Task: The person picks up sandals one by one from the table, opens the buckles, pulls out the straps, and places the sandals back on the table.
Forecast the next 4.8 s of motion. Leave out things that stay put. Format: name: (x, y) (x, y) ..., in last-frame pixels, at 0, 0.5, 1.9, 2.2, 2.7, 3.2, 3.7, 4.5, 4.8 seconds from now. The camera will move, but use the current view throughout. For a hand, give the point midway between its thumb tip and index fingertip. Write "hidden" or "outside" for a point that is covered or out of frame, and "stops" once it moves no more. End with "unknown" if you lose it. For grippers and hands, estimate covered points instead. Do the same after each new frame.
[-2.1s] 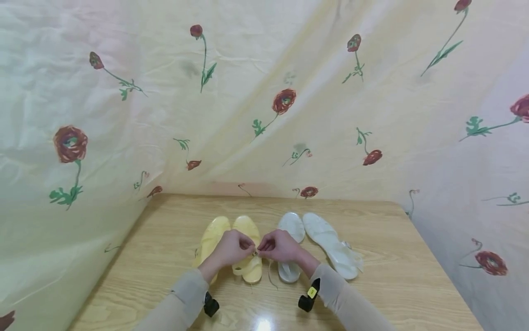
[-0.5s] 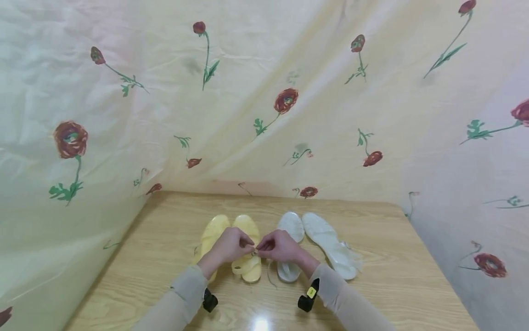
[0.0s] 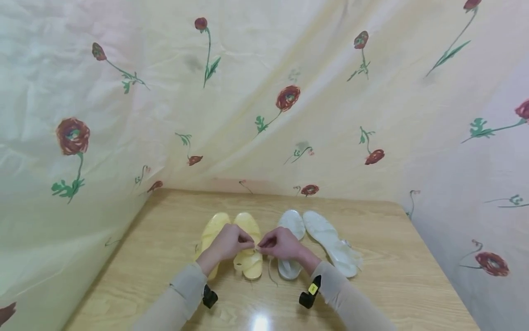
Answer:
right hand: (267, 250) (267, 250) (266, 250) (265, 251) (267, 250) (271, 242) (293, 241) (262, 252) (264, 250)

